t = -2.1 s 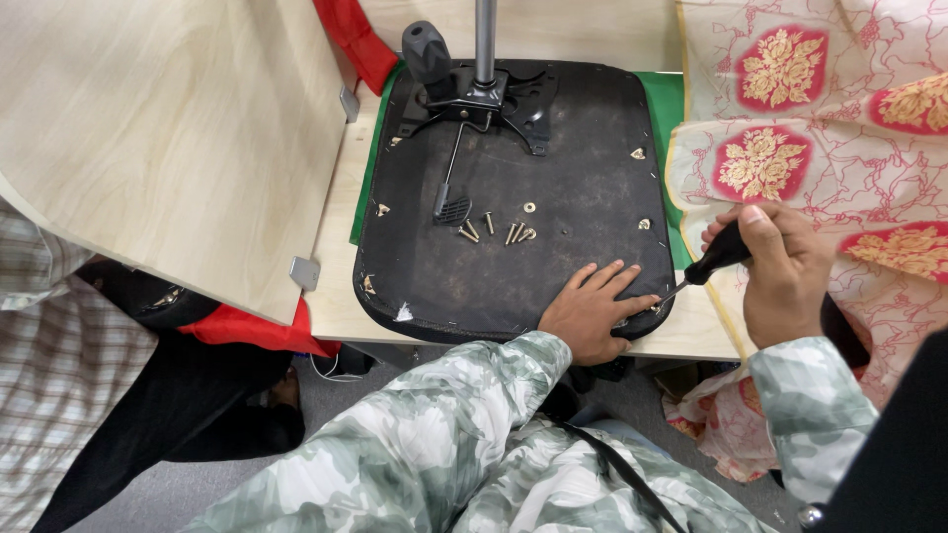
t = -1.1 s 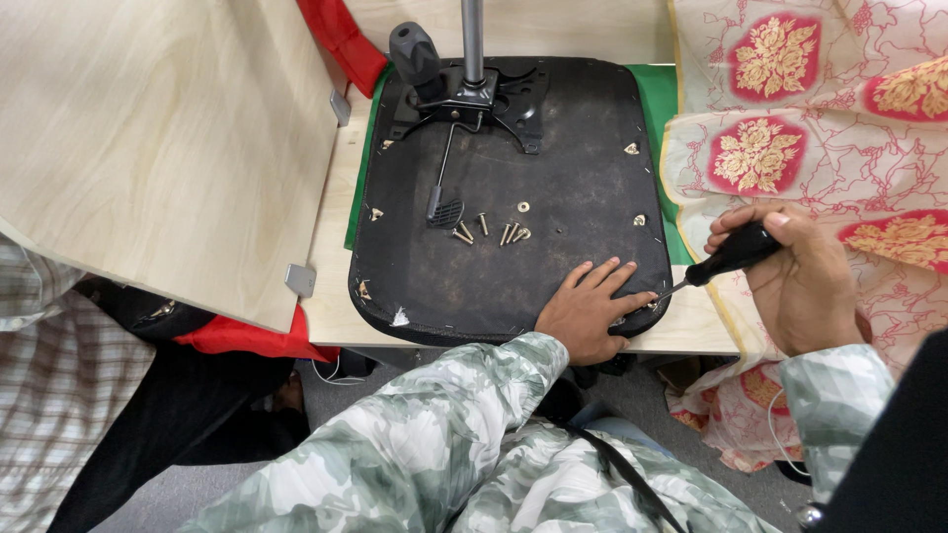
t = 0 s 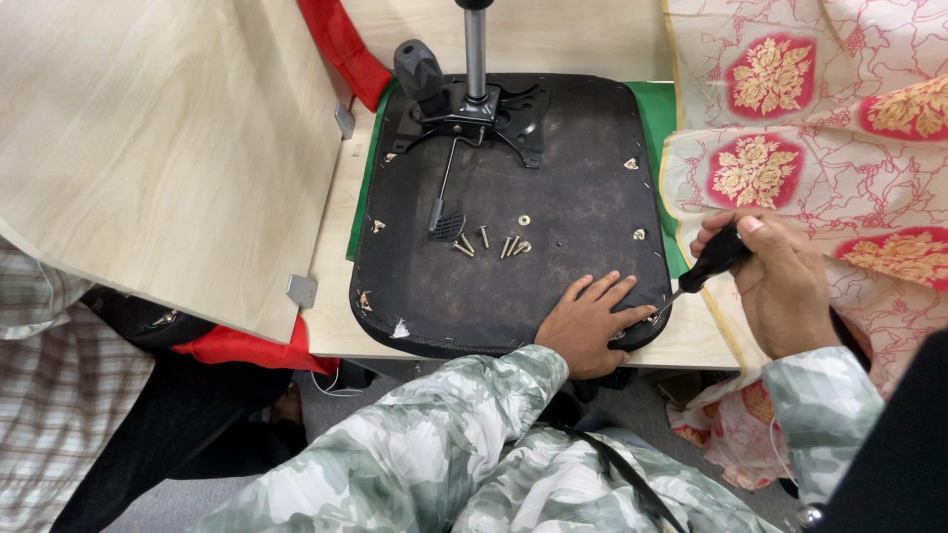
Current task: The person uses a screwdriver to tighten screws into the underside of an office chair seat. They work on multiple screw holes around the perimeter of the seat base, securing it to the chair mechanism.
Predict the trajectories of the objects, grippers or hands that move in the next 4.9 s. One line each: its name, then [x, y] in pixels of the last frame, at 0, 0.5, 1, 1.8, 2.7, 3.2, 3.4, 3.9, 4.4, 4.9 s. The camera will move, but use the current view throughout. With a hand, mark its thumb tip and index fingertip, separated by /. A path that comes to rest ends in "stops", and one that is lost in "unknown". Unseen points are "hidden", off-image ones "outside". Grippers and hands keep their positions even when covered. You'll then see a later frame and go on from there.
left hand: [622, 360]/[651, 308] [623, 359]/[652, 308] [623, 360]/[652, 309] [620, 359]/[652, 306] [622, 359]/[653, 307] [621, 360]/[651, 307] [623, 360]/[652, 306] [623, 361]/[652, 308] [620, 357]/[655, 308] [646, 331]/[649, 312]
right hand: [755, 223]/[717, 227] [715, 212]/[700, 204] [757, 208]/[730, 240] [767, 214]/[744, 243] [739, 226]/[720, 205] [726, 202]/[707, 192] [713, 204]/[702, 209] [720, 216]/[700, 197] [747, 210]/[746, 247] [719, 214]/[717, 245]

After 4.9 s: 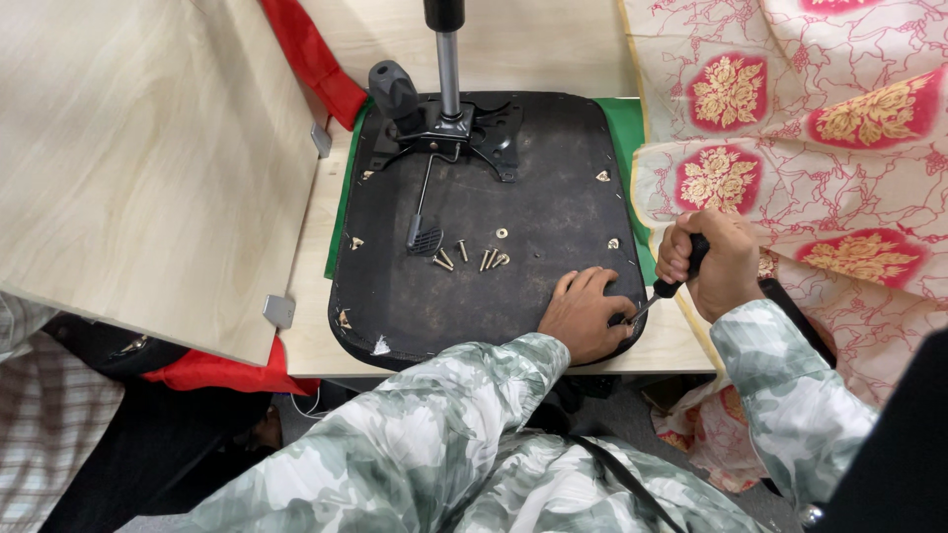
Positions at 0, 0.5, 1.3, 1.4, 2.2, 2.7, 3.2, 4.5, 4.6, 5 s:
right hand: [692, 219]/[691, 248] [692, 222]/[682, 257] [705, 201]/[704, 235] [711, 207]/[709, 240] [685, 219]/[679, 240] [697, 222]/[684, 244] [697, 238]/[678, 239] [707, 228]/[682, 232] [710, 202]/[678, 205] [739, 206]/[716, 245]

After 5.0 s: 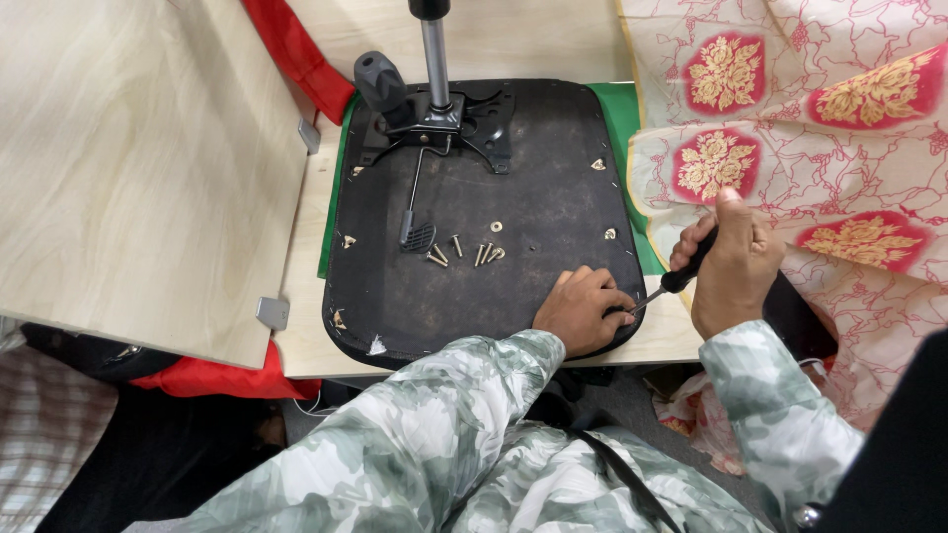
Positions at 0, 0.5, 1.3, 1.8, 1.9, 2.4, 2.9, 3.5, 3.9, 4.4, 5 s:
black-handled screwdriver: [687, 268] [656, 275] [668, 267] [670, 266] [676, 272] [658, 272] [656, 273] [661, 267] [662, 266] [679, 262] [681, 261]
right hand: [733, 194]/[711, 235] [673, 245]/[656, 243] [689, 204]/[678, 232] [703, 228]/[686, 230] [699, 233]/[691, 236] [672, 212]/[665, 236] [670, 237]/[654, 219] [678, 216]/[665, 244] [687, 214]/[659, 236] [684, 227]/[649, 226] [693, 192]/[686, 233]

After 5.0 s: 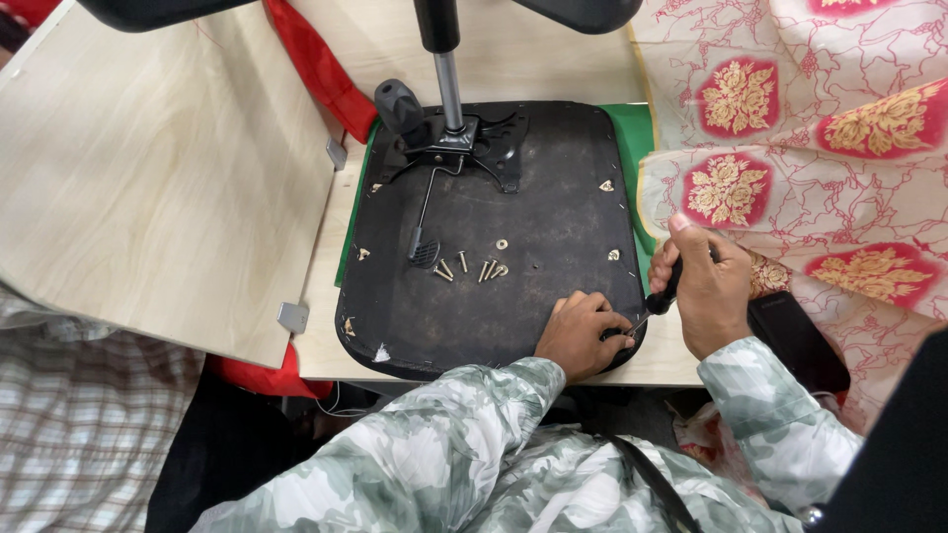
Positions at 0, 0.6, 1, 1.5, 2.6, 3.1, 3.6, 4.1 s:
right hand: [681, 221]/[673, 261] [707, 239]/[661, 264] [697, 239]/[678, 259] [682, 242]/[666, 274] [684, 245]/[654, 270] [675, 241]/[655, 273] [706, 230]/[665, 257] [664, 246]/[679, 262]

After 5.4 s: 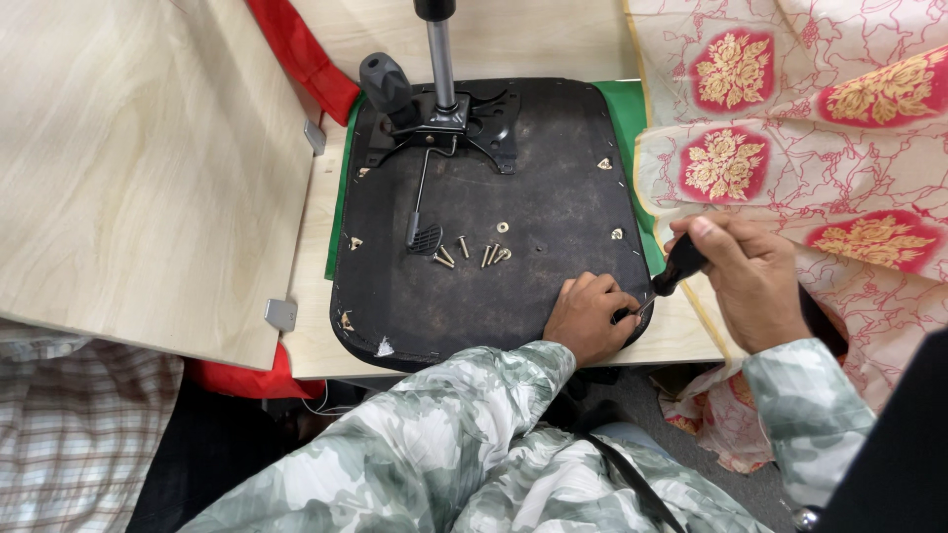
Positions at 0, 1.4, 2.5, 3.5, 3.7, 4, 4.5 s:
right hand: [703, 228]/[682, 229] [709, 231]/[701, 247] [712, 213]/[687, 240] [685, 241]/[638, 184] [700, 225]/[671, 242] [707, 215]/[693, 245] [718, 199]/[676, 238]

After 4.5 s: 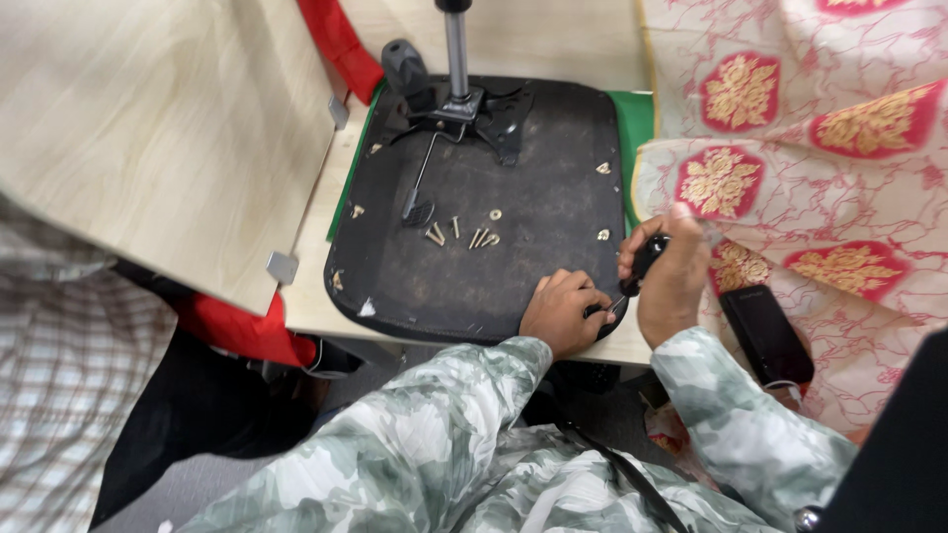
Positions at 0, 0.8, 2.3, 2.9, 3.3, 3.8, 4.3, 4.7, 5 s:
black-handled screwdriver: [638, 271] [614, 269] [631, 277] [646, 272] [637, 262] [628, 278] [625, 259] [617, 254] [637, 276]
small metal screw: [609, 311] [608, 314] [598, 306] [607, 308] [600, 307] [586, 302] [602, 305] [610, 306] [613, 311]
right hand: [685, 214]/[642, 247] [616, 212]/[606, 227] [645, 230]/[628, 207] [669, 207]/[656, 255] [655, 199]/[643, 237] [647, 244]/[643, 255] [640, 195]/[629, 224] [624, 193]/[603, 190] [648, 241]/[605, 220]

